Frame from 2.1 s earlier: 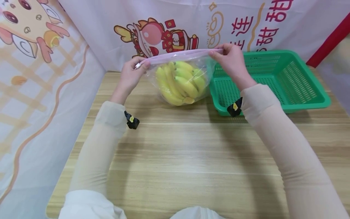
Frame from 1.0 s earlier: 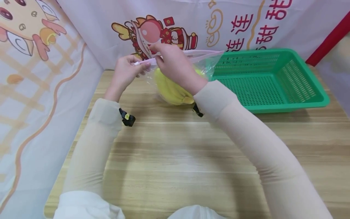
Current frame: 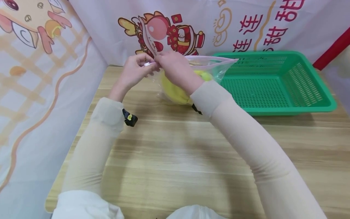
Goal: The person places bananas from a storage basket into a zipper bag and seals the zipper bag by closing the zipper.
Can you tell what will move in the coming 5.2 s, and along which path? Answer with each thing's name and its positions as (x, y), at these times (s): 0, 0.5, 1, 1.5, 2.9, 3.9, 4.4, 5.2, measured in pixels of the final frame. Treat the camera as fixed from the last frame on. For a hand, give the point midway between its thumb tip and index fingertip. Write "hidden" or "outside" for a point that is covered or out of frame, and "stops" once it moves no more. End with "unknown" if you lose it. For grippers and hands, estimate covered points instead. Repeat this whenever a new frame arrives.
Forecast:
left hand: (154, 65) (152, 68) (152, 68) (153, 63) (158, 62) (152, 58) (161, 56) (170, 61)
right hand: (156, 67) (158, 68) (148, 66) (151, 65) (166, 66) (180, 64) (180, 64) (182, 66)

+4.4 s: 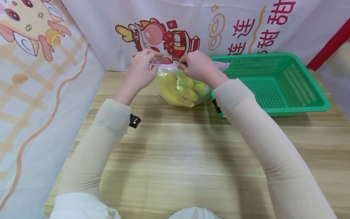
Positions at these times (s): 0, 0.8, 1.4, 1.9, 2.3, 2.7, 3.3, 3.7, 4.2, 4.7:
left hand: (156, 61) (165, 65) (164, 65) (165, 64) (164, 63) (163, 62) (161, 61) stops
right hand: (175, 68) (177, 69) (185, 68) (189, 64) (188, 66) (190, 65) (194, 63) (197, 62) (198, 61) (203, 60)

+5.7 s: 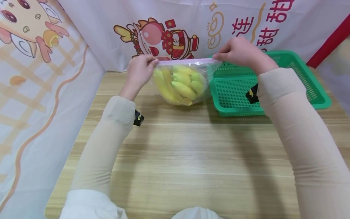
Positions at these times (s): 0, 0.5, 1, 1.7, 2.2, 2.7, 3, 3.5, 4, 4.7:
clear zipper bag of bananas: (182, 82) (181, 84) (182, 85) (180, 87) (178, 87) (175, 87) (172, 87) (171, 89) (170, 90) (163, 92)
left hand: (156, 61) (156, 65) (156, 66) (156, 70) (157, 71) (156, 71) (154, 72) (152, 70) (151, 70) (145, 74)
right hand: (211, 59) (211, 65) (204, 67) (194, 69) (195, 72) (193, 76) (190, 79) (189, 83) (186, 82) (176, 88)

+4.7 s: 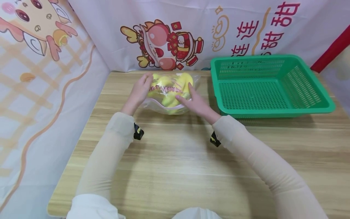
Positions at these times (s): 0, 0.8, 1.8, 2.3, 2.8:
clear zipper bag of bananas: (168, 92) (166, 90) (157, 87) (157, 86) (158, 90)
left hand: (151, 74) (151, 80) (138, 79) (138, 79) (141, 81)
right hand: (180, 88) (171, 94) unknown

